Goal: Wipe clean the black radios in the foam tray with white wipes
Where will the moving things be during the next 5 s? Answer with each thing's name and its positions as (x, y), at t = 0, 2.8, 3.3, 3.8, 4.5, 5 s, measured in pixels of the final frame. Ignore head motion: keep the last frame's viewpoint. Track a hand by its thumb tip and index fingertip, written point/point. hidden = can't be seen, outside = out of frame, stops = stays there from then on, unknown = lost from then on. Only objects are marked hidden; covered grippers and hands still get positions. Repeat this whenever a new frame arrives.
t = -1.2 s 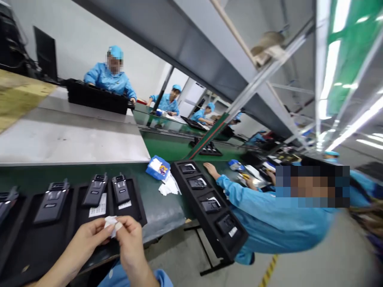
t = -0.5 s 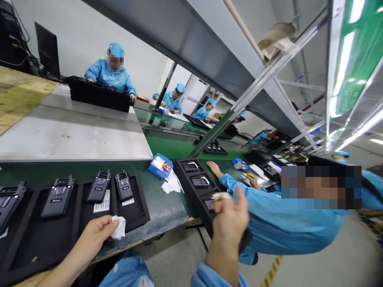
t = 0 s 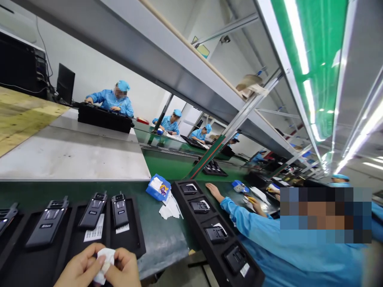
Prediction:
white wipe: (104, 264) (128, 236) (100, 219) (68, 202) outside (51, 210)
black radio: (5, 219) (5, 219) (5, 219) (5, 219) outside (6, 227)
right hand: (101, 266)/(106, 262) (127, 235)/(125, 230) unknown

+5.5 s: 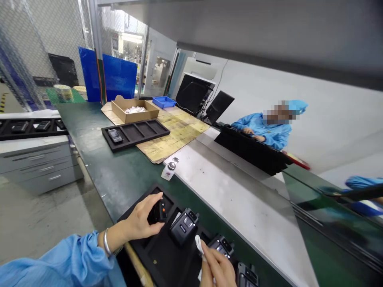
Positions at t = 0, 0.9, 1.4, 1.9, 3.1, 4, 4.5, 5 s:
white wipe: (199, 243) (159, 211) (154, 210) (162, 212) (214, 286) (192, 244) (199, 256) (190, 251)
black radio: (157, 212) (152, 220) (151, 220) (155, 223) hidden (162, 203) stops
black radio: (184, 227) (184, 227) (184, 227) (184, 227) (184, 227) (180, 251) (177, 247) (180, 260)
left hand: (161, 220)/(162, 193) (153, 229)/(150, 201) (153, 228)/(150, 202) (153, 230)/(152, 205) (179, 204)/(180, 184) (181, 267)/(185, 230) (179, 263)/(182, 227) (180, 270)/(188, 240)
right hand: (203, 257)/(198, 242) (171, 213)/(159, 209) (167, 215)/(155, 212) (172, 216)/(161, 213) outside (205, 258)/(195, 243) (211, 262)/(194, 255) (202, 258)/(188, 251)

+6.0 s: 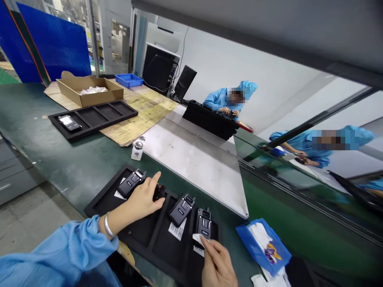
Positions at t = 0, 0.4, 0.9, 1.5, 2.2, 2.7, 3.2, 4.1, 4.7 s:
white wipe: (198, 238) (210, 252) (216, 256) (187, 232) (188, 226) (188, 220) (205, 229) (229, 262) (229, 264)
black radio: (181, 209) (189, 214) (198, 231) (184, 243) (185, 237) (184, 233) (182, 227) (186, 212) (184, 206)
black radio: (203, 226) (203, 226) (203, 226) (203, 226) (203, 226) (203, 226) (203, 226) (203, 226) (212, 238)
left hand: (160, 197)/(159, 172) (187, 201)/(183, 177) (192, 232)/(198, 200) (181, 252)/(186, 214) (184, 249)/(188, 210) (183, 245)/(187, 208) (181, 244)/(185, 204) (196, 202)/(192, 181) (222, 233)/(219, 201)
right hand: (207, 248)/(202, 239) (217, 263)/(213, 252) (222, 265)/(219, 253) (198, 238)/(184, 232) (197, 230)/(184, 227) (198, 224)/(187, 222) (216, 238)/(205, 230) (237, 273)/(232, 261) (238, 278)/(231, 264)

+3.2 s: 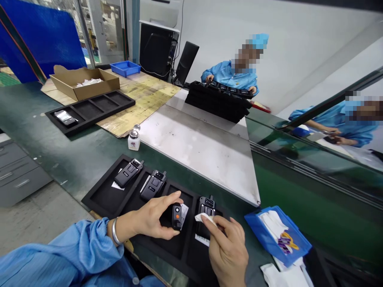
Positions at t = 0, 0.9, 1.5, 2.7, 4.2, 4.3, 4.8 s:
white wipe: (203, 218) (231, 251) (232, 252) (249, 258) (241, 273) (231, 264) (189, 225)
black radio: (175, 216) (184, 201) (180, 197) stops
black radio: (205, 212) (205, 212) (213, 227) (216, 261) (218, 225) (211, 222) (212, 209)
left hand: (175, 232)/(177, 192) (196, 189)/(192, 168) (225, 222)/(221, 188) (212, 275)/(226, 241) (225, 234)/(219, 194) (225, 222)/(216, 187) (181, 233)/(186, 223)
right hand: (215, 227)/(203, 219) (241, 263)/(235, 250) (241, 266)/(235, 252) (261, 271)/(249, 261) outside/(243, 274) unknown

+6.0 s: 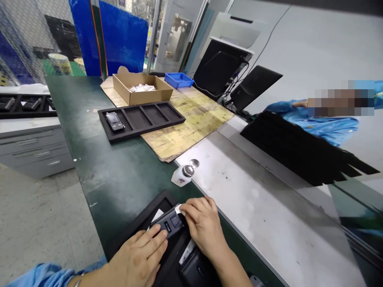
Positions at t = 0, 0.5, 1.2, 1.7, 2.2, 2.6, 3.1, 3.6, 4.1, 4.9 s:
white wipe: (179, 209) (181, 214) (217, 237) (211, 248) (218, 260) (218, 257) outside outside outside outside
left hand: (159, 257)/(169, 242) (156, 257)/(170, 242) (157, 262)/(170, 247) outside outside outside outside outside outside outside
right hand: (188, 209)/(181, 212) (189, 215)/(183, 218) (226, 246)/(219, 243) (222, 253)/(214, 255) (225, 257)/(217, 260) (225, 255)/(217, 258) outside outside outside outside

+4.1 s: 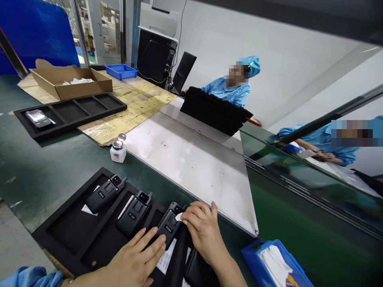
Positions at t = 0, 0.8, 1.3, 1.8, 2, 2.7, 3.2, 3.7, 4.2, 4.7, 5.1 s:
white wipe: (180, 217) (177, 212) (226, 249) (212, 248) (200, 233) (222, 252) (202, 262) (193, 268) (199, 257) (167, 225) (167, 232)
left hand: (146, 269)/(167, 246) (145, 265)/(167, 246) outside/(185, 268) outside/(206, 284) outside/(205, 284) outside/(208, 285) outside outside outside outside/(162, 255) (154, 286)/(161, 257)
right hand: (184, 212)/(177, 214) (182, 209)/(176, 212) (236, 255)/(228, 251) (220, 248)/(210, 248) (213, 239)/(204, 240) (231, 254)/(222, 254) (208, 273)/(201, 267) (205, 271)/(197, 266) (206, 270)/(201, 265) (168, 228)/(165, 226) (167, 230)/(167, 229)

